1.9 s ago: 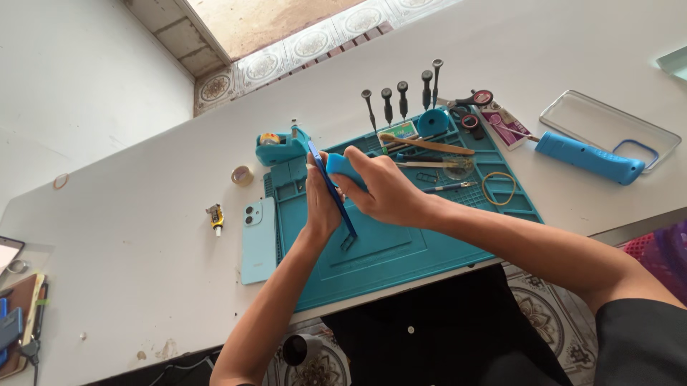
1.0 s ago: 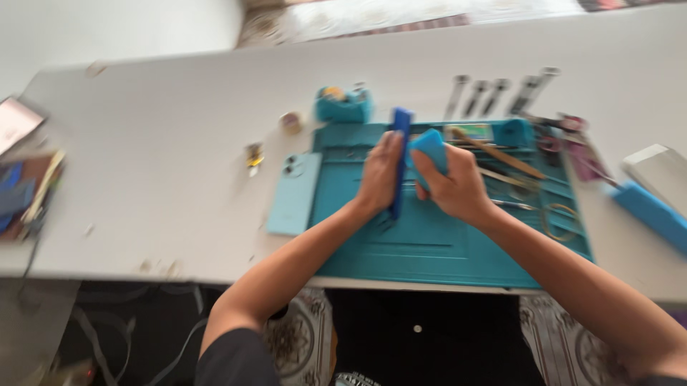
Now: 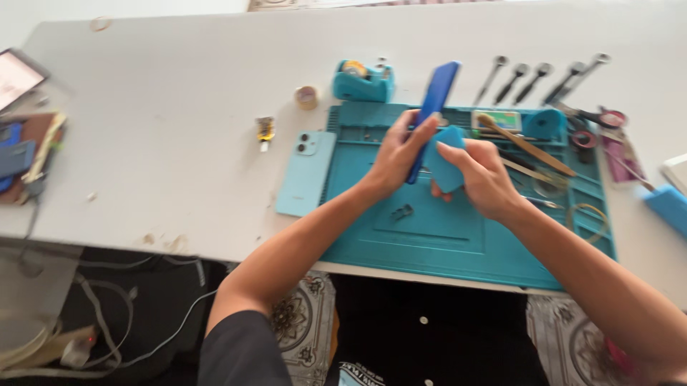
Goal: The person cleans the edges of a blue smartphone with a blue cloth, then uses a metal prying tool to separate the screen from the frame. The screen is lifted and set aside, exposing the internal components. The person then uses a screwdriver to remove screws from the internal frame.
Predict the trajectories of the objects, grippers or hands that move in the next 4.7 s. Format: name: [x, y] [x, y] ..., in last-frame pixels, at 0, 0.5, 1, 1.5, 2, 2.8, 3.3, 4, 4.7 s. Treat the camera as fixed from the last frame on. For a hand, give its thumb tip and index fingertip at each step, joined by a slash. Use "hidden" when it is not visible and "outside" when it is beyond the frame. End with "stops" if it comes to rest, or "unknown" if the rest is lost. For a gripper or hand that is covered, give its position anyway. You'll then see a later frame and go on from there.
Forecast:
dark blue smartphone: [432, 118] [422, 116] [410, 112] [405, 109] [398, 103] [400, 99] [405, 102] [434, 123] [427, 118]
light blue plastic pry card: [445, 158] [441, 157] [432, 169] [432, 172] [431, 169] [438, 158] [443, 156] [451, 171] [444, 178]
left hand: [433, 120]/[437, 115] [425, 115]/[427, 119] [411, 110]/[416, 119] [407, 106]/[409, 115] [406, 101]/[402, 104] [399, 93]/[407, 109] [406, 99]/[411, 109] [440, 124]/[430, 126] [433, 121]/[427, 121]
right hand: [442, 146]/[436, 169] [439, 145]/[431, 162] [426, 163]/[425, 175] [423, 168]/[418, 177] [423, 165]/[414, 174] [433, 159]/[432, 161] [433, 157]/[433, 158] [435, 176]/[436, 174] [430, 179]/[420, 188]

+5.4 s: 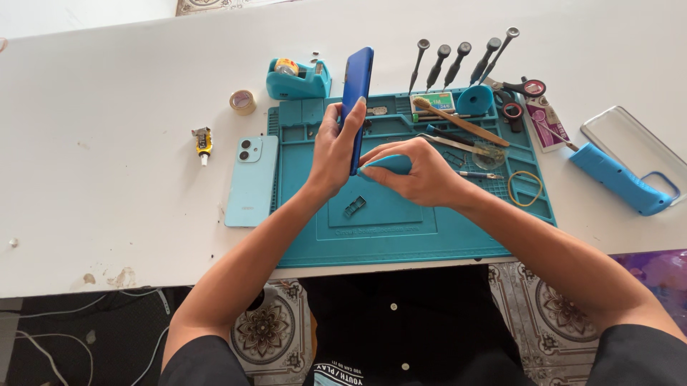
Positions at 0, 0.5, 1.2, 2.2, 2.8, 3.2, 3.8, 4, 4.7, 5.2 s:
dark blue smartphone: [357, 107] [360, 109] [346, 103] [363, 105] [379, 123] [370, 116] [349, 112] [348, 113] [339, 110] [327, 100]
light blue plastic pry card: [386, 165] [379, 177] [385, 159] [393, 153] [389, 159] [375, 172] [387, 160] [382, 167] [367, 170] [355, 174]
left hand: [357, 108]/[358, 117] [358, 107]/[361, 120] [342, 99]/[352, 116] [362, 107]/[362, 115] [376, 117]/[377, 126] [370, 110]/[366, 122] [344, 99]/[360, 122] [342, 101]/[357, 122] [326, 105]/[351, 108] [331, 106]/[337, 129]
right hand: [368, 176]/[361, 170] [360, 185]/[356, 176] [362, 165]/[358, 166] [373, 159]/[367, 156] [366, 174]/[367, 174] [353, 181]/[352, 173] [368, 161]/[371, 162] [363, 166]/[366, 163] [352, 174]/[352, 165] [351, 178]/[352, 159]

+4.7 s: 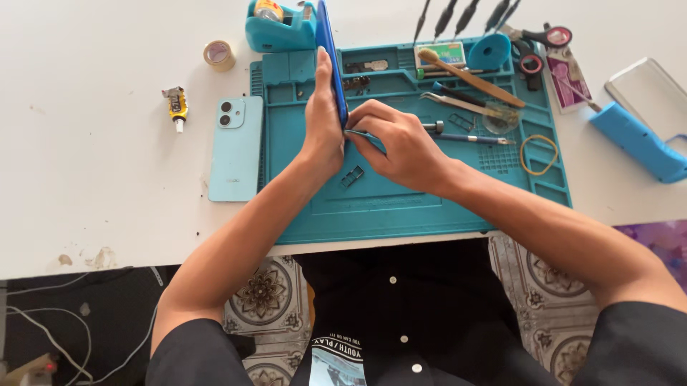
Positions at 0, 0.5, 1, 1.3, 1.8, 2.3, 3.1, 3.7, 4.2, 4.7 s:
dark blue smartphone: [333, 64] [319, 53] [293, 61] [291, 117] [290, 105] [287, 87] [310, 56] [310, 48] [309, 68] [310, 73]
light blue plastic pry card: [367, 137] [353, 142] [378, 106] [385, 102] [392, 102] [390, 92] [376, 83] [398, 62] [374, 114] [385, 114]
left hand: [318, 59]/[347, 62] [325, 61]/[332, 88] [341, 94]/[313, 22] [347, 112]/[332, 62] [346, 113]/[340, 65] [334, 99]/[337, 55] [338, 80]/[350, 51] [309, 33]/[318, 42] [312, 45]/[322, 61] [325, 61]/[322, 74]
right hand: [351, 143]/[350, 132] [349, 146]/[350, 125] [371, 103]/[372, 74] [372, 107]/[360, 103] [379, 99]/[373, 100] [374, 91]/[370, 106] [371, 90]/[380, 96] [406, 66]/[385, 56] [355, 118]/[354, 97] [367, 114]/[359, 82]

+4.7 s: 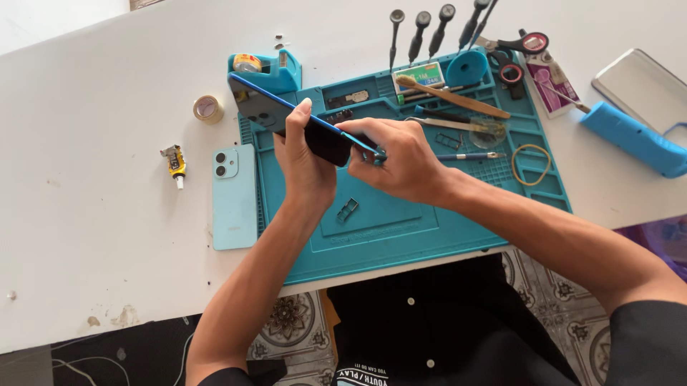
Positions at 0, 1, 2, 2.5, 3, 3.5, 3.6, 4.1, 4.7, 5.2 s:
dark blue smartphone: [290, 119] [289, 115] [329, 126] [376, 138] [377, 142] [381, 147] [381, 147] [376, 148] [377, 150] [377, 155]
light blue plastic pry card: [367, 150] [370, 137] [373, 141] [404, 111] [409, 121] [415, 125] [415, 125] [413, 130] [410, 127] [400, 129]
left hand: [302, 107]/[303, 116] [293, 95]/[303, 91] [277, 119]/[332, 87] [375, 173]/[367, 102] [387, 175]/[375, 105] [389, 177]/[376, 107] [390, 177]/[375, 107] [396, 188]/[366, 106] [398, 181]/[366, 109] [401, 181]/[359, 106]
right hand: [350, 153]/[337, 124] [348, 167]/[345, 110] [359, 173]/[349, 92] [382, 133]/[367, 77] [396, 137]/[372, 97] [399, 152]/[376, 100] [399, 152]/[374, 99] [395, 154]/[372, 110] [395, 149]/[368, 111] [392, 155]/[363, 118]

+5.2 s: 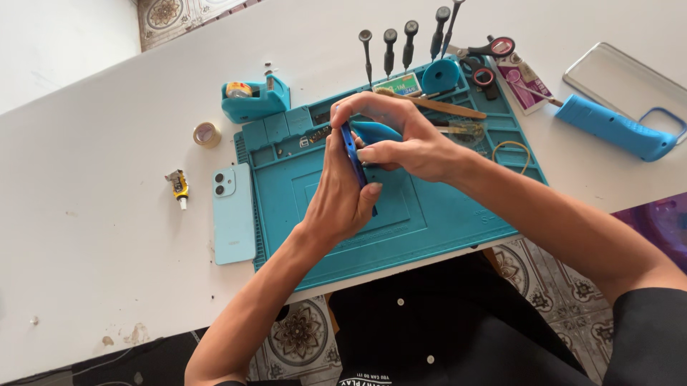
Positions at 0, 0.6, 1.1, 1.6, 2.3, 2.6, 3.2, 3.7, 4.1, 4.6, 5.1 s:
dark blue smartphone: [354, 159] [333, 148] [319, 157] [336, 166] [284, 150] [300, 145] [295, 148] [331, 150] [327, 103] [312, 142] [312, 142]
light blue plastic pry card: [375, 133] [392, 93] [385, 125] [363, 149] [338, 167] [338, 167] [338, 167] [338, 167] [338, 167] hidden hidden
thin clear plastic pick: [467, 133] [467, 133] [467, 133] [467, 133] hidden hidden hidden [370, 127] [374, 101] [342, 137] [347, 125]
left hand: [379, 181]/[337, 116] [365, 147]/[318, 120] [290, 120]/[337, 122] [316, 130]/[336, 128] [243, 117]/[285, 119] [262, 107]/[313, 115] [274, 111]/[303, 114] [264, 95]/[357, 118] [224, 114]/[309, 91] [305, 111]/[310, 109] [294, 114]/[300, 103]
right hand: [366, 156]/[338, 125] [395, 73]/[367, 84] [362, 128]/[376, 124] [356, 130]/[362, 137] [438, 139]/[460, 116] [463, 147]/[472, 112] [444, 75]/[446, 75] [373, 129]/[372, 124] [375, 88]/[380, 81] [347, 128]/[358, 124] [349, 122]/[362, 116]

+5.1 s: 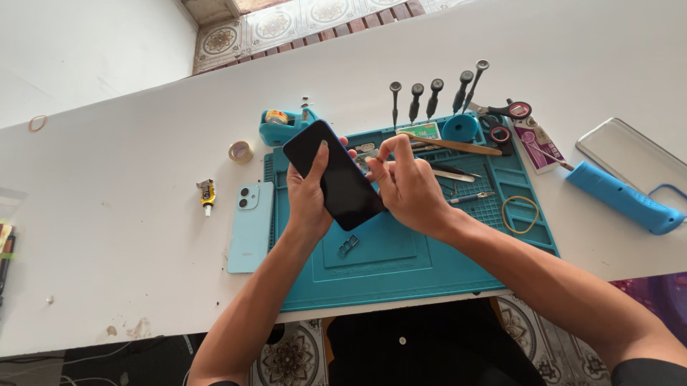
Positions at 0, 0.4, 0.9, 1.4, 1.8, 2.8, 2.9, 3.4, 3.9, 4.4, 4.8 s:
thin clear plastic pick: [367, 164] [365, 173] [370, 204] [354, 188] [349, 192] [356, 184] [355, 184] [361, 190] [358, 195] [361, 202] [365, 206]
left hand: [321, 148]/[328, 140] [329, 156]/[345, 139] [296, 142]/[328, 132] [296, 141]/[333, 133] [282, 139]/[333, 132] [286, 142]/[330, 136] [284, 143]/[330, 137] [273, 151]/[343, 141] [260, 152]/[345, 146] [270, 149]/[354, 147] [270, 153]/[357, 151]
right hand: [369, 162]/[382, 158] [368, 180]/[378, 181] [378, 204]/[390, 207] [368, 186]/[374, 186] [363, 188]/[367, 188] [364, 190]/[374, 192] [364, 190]/[372, 191] [376, 198]/[385, 199] [369, 202]/[385, 203] [374, 209]/[393, 213] [375, 215]/[395, 218]

